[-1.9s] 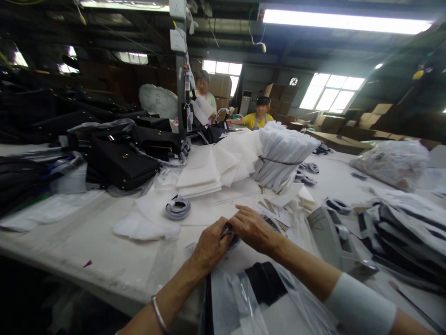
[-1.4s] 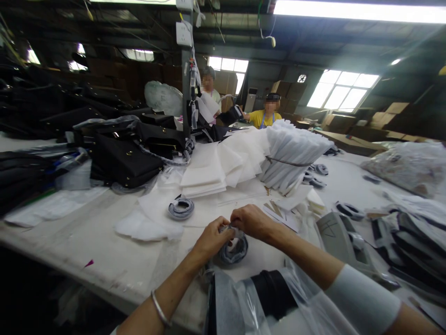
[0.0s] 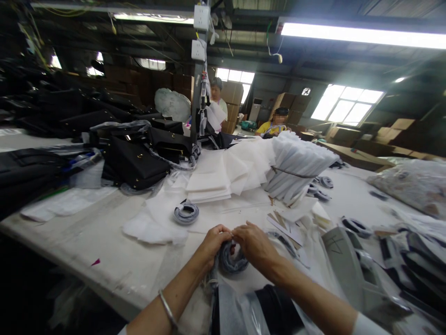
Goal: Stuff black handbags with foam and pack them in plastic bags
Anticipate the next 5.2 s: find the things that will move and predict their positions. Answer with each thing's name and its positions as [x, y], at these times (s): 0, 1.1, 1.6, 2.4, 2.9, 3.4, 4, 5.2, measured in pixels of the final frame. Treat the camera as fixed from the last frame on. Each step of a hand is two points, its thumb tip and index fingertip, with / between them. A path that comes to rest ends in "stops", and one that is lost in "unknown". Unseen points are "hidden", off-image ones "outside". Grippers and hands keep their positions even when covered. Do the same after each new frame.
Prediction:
coiled strap in clear wrap: [233, 258] [234, 251] [231, 252] [233, 251] [230, 250] [230, 250] [226, 252] [247, 240]
black handbag with white foam and plastic wrap: [261, 313] [261, 313] [261, 313] [261, 313] [261, 313] [261, 313] [261, 313] [267, 333]
left hand: [234, 236]/[230, 235] [235, 235]/[231, 240] [231, 232]/[227, 235] [230, 232]/[227, 233] [229, 231]/[226, 230] [228, 232]/[227, 230] [226, 227]/[224, 232] [216, 216]/[219, 220]
right hand: [237, 238]/[231, 241] [410, 289]/[406, 295] [392, 285]/[388, 289] [296, 271]/[288, 274] [229, 229]/[232, 240] [231, 232]/[233, 243] [227, 232]/[233, 253] outside

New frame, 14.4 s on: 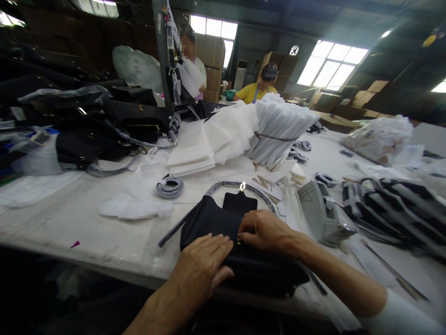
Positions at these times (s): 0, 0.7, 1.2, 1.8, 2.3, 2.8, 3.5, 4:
black handbag with gold clasp: [239, 247] [240, 248] [244, 243] [241, 246] [230, 244] [228, 243] [228, 243] [236, 231]
left hand: [230, 269]/[235, 245] [230, 271]/[235, 246] [227, 272]/[233, 233] [223, 265]/[226, 233] [210, 266]/[213, 256] [209, 254]/[224, 241] [212, 254]/[219, 238] [229, 248]/[227, 224]
right hand: [244, 236]/[240, 239] [243, 234]/[235, 241] [259, 238]/[246, 233] [250, 240]/[241, 225] [248, 279]/[233, 259] [251, 260]/[234, 249] [228, 267]/[220, 229] [222, 258]/[215, 228]

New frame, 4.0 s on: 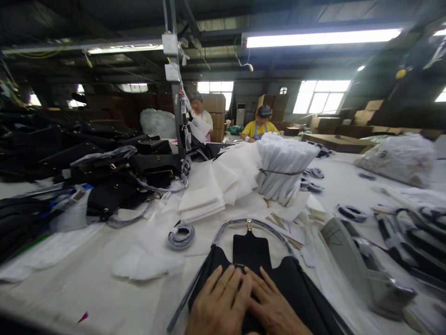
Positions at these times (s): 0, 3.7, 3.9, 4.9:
black handbag with gold clasp: [254, 293] hidden [253, 317] [257, 325]
thin white protective sheet: hidden outside [272, 318] [256, 290]
right hand: outside/[230, 290] [223, 270]/[228, 265] [223, 270]/[226, 262] outside/[255, 305]

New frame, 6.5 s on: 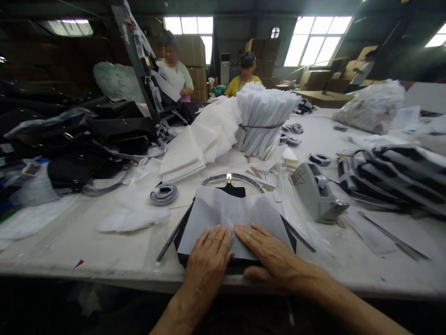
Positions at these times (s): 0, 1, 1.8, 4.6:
left hand: [227, 248]/[232, 233] [238, 257]/[239, 237] [241, 261]/[236, 240] unknown
right hand: [248, 273]/[234, 233] [243, 273]/[235, 232] [244, 279]/[233, 233] [228, 225]/[225, 224]

